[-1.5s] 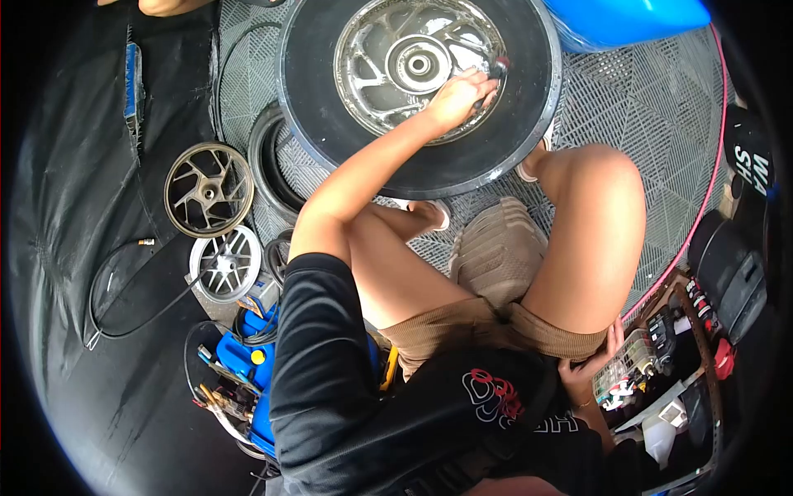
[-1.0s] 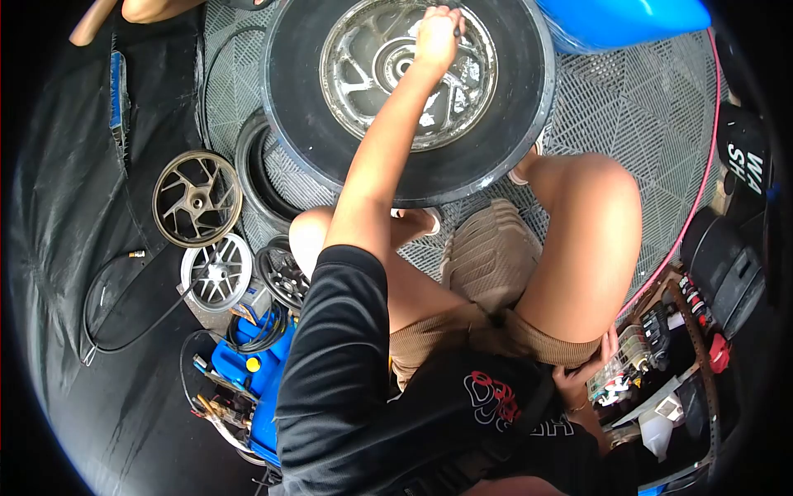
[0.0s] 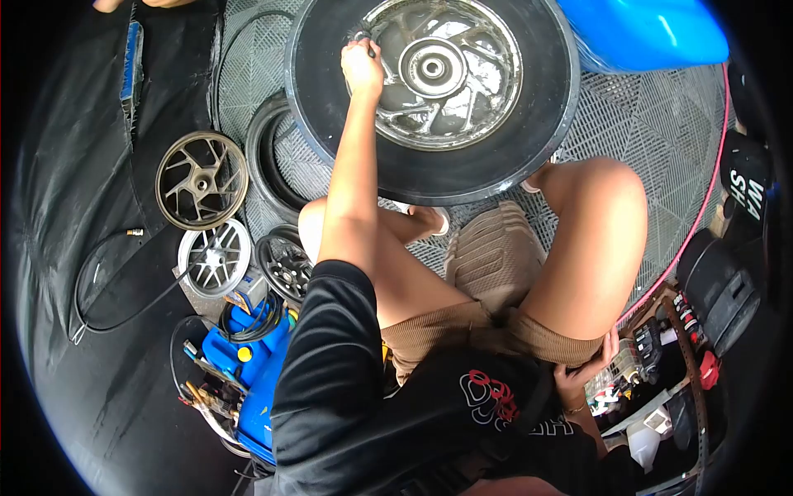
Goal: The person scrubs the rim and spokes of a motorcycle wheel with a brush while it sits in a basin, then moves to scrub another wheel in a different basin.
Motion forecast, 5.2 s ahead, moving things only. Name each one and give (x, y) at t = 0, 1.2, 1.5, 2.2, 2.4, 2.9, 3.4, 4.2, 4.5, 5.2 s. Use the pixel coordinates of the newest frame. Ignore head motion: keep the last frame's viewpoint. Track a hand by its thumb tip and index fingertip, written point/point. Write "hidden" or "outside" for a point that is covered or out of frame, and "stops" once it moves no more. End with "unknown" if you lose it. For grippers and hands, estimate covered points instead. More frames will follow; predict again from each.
black detailing brush with red-tipped bristles: (364, 38) (458, 25) (452, 26) (382, 32) (399, 29) (457, 20) (403, 19) (387, 22) (438, 13) (439, 14)
left hand: (375, 40)/(368, 37) (464, 24)/(460, 20) (458, 28)/(457, 21) (392, 50)/(393, 39) (412, 47)/(412, 41) (466, 19)/(461, 17) (405, 14)/(403, 13) (386, 17)/(387, 16) (438, 10)/(434, 10) (445, 2)/(432, 4)

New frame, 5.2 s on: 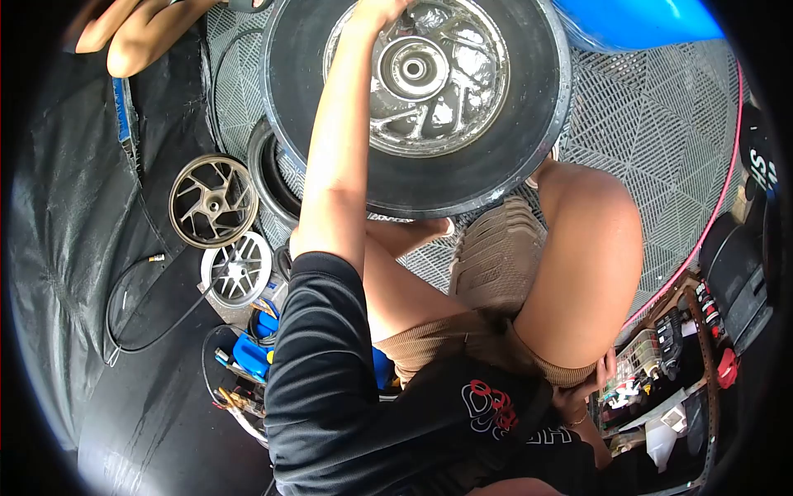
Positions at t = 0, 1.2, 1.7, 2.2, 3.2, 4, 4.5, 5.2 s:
black detailing brush with red-tipped bristles: (405, 12) (403, 15) (405, 17) (415, 17) (405, 14) (340, 24) (436, 13) (392, 32)
left hand: outside/(396, 2) (407, 11)/(402, 12) (409, 15)/(405, 11) (425, 7)/(415, 1) (411, 13)/(412, 7) (346, 17)/(339, 15) (442, 21)/(440, 10) (399, 27)/(397, 23)
right hand: (554, 376)/(603, 356) (554, 379)/(602, 355) (556, 379)/(604, 356) (554, 378)/(604, 355) (556, 378)/(604, 356) (554, 377)/(604, 355) (555, 374)/(604, 352) (598, 372)/(592, 372)

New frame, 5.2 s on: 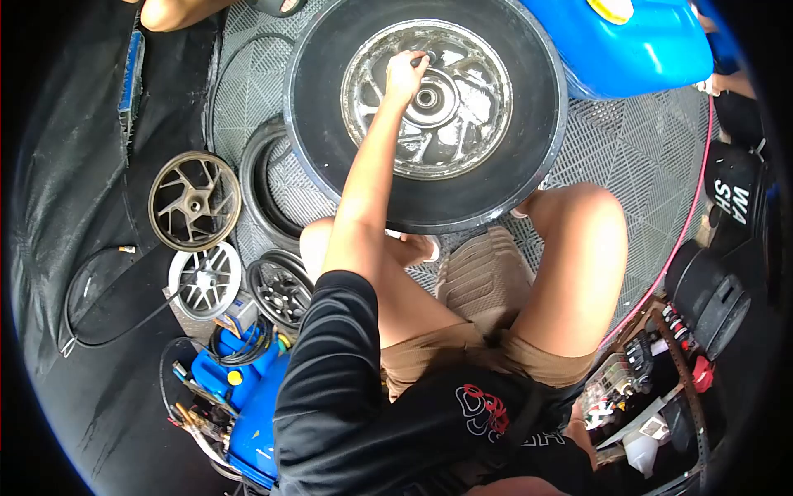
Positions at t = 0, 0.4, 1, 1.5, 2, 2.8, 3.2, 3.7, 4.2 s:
black detailing brush with red-tipped bristles: (421, 60) (431, 60) (434, 57) (437, 57) (451, 38) (429, 57) (442, 57) (431, 50) (394, 49)
left hand: (430, 56)/(426, 53) (439, 57)/(436, 54) (442, 57)/(437, 53) (444, 55)/(440, 52) (451, 42)/(448, 35) (430, 55)/(427, 50) (450, 53)/(446, 51) (436, 48)/(437, 42) (402, 46)/(396, 44)
right hand: (580, 384)/(573, 387) (580, 390)/(574, 391) (498, 381)/(493, 369) (394, 372)/(398, 371) (388, 370)/(400, 370) (394, 363)/(394, 362) (391, 352)/(390, 350) (392, 363)/(390, 362) (392, 363)/(389, 360)

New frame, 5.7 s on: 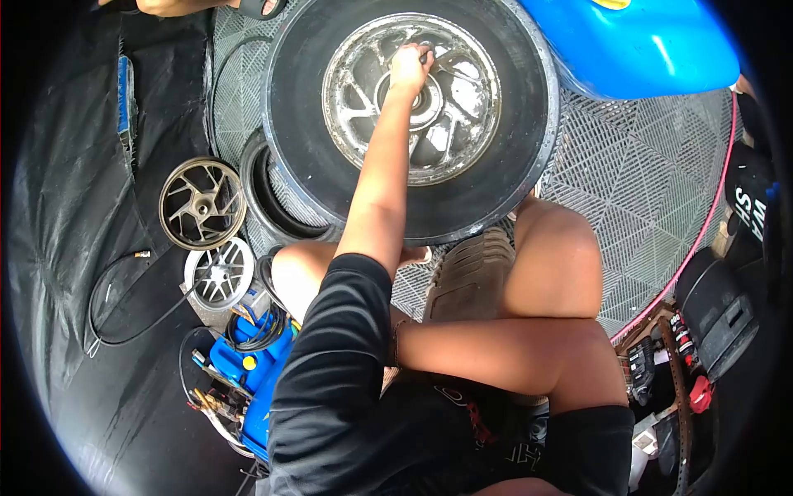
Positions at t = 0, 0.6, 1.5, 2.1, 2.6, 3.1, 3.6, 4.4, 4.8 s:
black detailing brush with red-tipped bristles: (425, 53) (355, 60) (409, 69) (389, 47) (376, 70) (387, 48) (381, 54) (427, 57) (412, 63)
left hand: (432, 50)/(428, 44) (361, 59)/(358, 54) (418, 61)/(414, 56) (390, 49)/(390, 43) (381, 68)/(378, 63) (390, 42)/(383, 40) (388, 50)/(384, 46) (436, 55)/(432, 47) (417, 60)/(414, 55)

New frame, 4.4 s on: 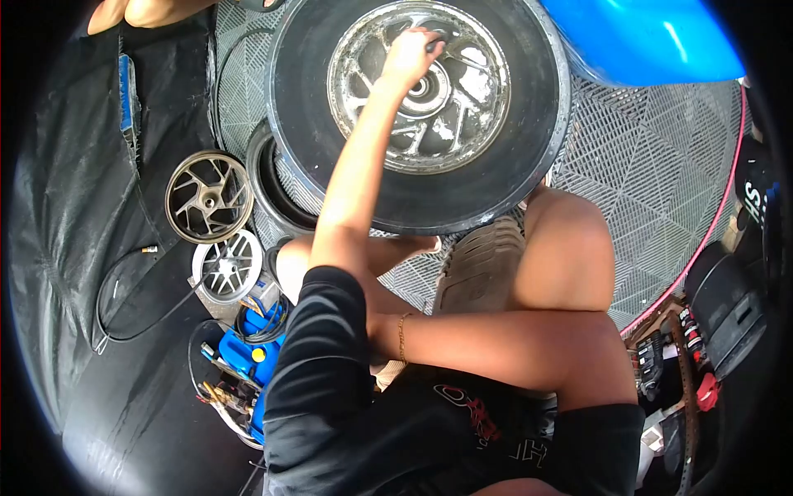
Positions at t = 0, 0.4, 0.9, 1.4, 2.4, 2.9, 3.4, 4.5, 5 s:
black detailing brush with red-tipped bristles: (434, 43) (418, 50) (359, 46) (371, 77) (372, 45) (361, 74) (370, 70) (382, 40) (378, 38)
left hand: (443, 41)/(439, 32) (424, 47)/(420, 42) (360, 64)/(363, 55) (373, 88)/(375, 78) (372, 64)/(376, 51) (365, 81)/(366, 73) (370, 84)/(374, 71) (391, 34)/(386, 31) (383, 35)/(380, 30)
right hand: (373, 357)/(365, 352) (373, 356)/(362, 353) (375, 359)/(369, 356) (374, 357)/(371, 356) (373, 353)/(366, 354) (374, 355)/(368, 354) (370, 356)/(368, 356) (351, 356)/(348, 354) (367, 358)/(364, 354)

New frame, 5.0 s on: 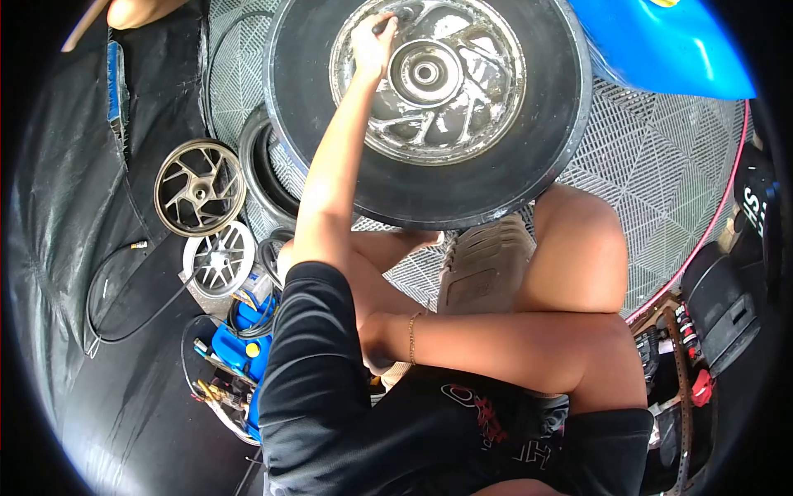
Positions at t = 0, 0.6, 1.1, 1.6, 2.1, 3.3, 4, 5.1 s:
black detailing brush with red-tipped bristles: (390, 21) (374, 47) (367, 57) (364, 53) (371, 57) (368, 49) (354, 39) (361, 46)
left hand: (396, 18)/(392, 13) (379, 46)/(376, 39) (370, 59)/(369, 49) (369, 54)/(367, 45) (378, 56)/(376, 45) (366, 67)/(374, 52) (353, 63)/(360, 46) (365, 68)/(369, 60)

